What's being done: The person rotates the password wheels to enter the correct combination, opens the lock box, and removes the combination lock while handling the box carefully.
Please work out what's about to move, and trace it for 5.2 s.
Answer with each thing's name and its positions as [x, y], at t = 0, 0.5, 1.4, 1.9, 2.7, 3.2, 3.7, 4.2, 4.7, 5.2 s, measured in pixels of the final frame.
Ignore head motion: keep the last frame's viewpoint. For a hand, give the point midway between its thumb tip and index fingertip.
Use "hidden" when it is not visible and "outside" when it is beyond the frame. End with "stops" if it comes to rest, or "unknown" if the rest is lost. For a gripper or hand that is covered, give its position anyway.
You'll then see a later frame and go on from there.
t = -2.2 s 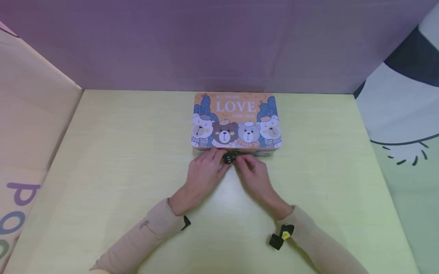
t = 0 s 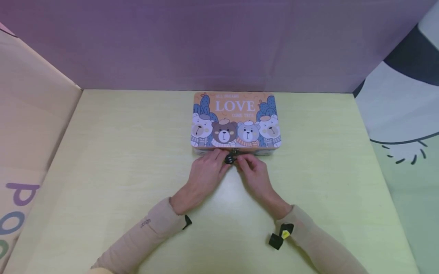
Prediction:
small black combination padlock: [230, 159] [228, 160] [226, 162] [224, 164] [221, 166] [220, 167] [217, 168] [215, 170] stops
left hand: [230, 160] [229, 161] [226, 163] [225, 164] [222, 167] [220, 168] [217, 169] [216, 170] [216, 172] [214, 174]
right hand: [238, 159] [236, 161] [234, 163] [232, 165] [230, 166] [228, 166] [225, 168] [223, 167] [221, 166] [219, 166]

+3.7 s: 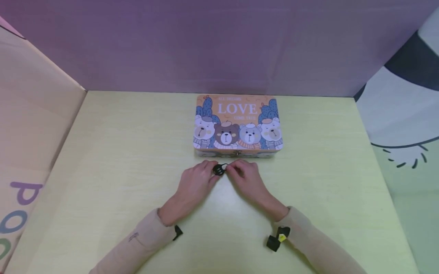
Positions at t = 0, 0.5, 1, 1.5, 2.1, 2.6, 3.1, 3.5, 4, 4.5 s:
left hand: [219, 170] [218, 171] [218, 173] [216, 176] stops

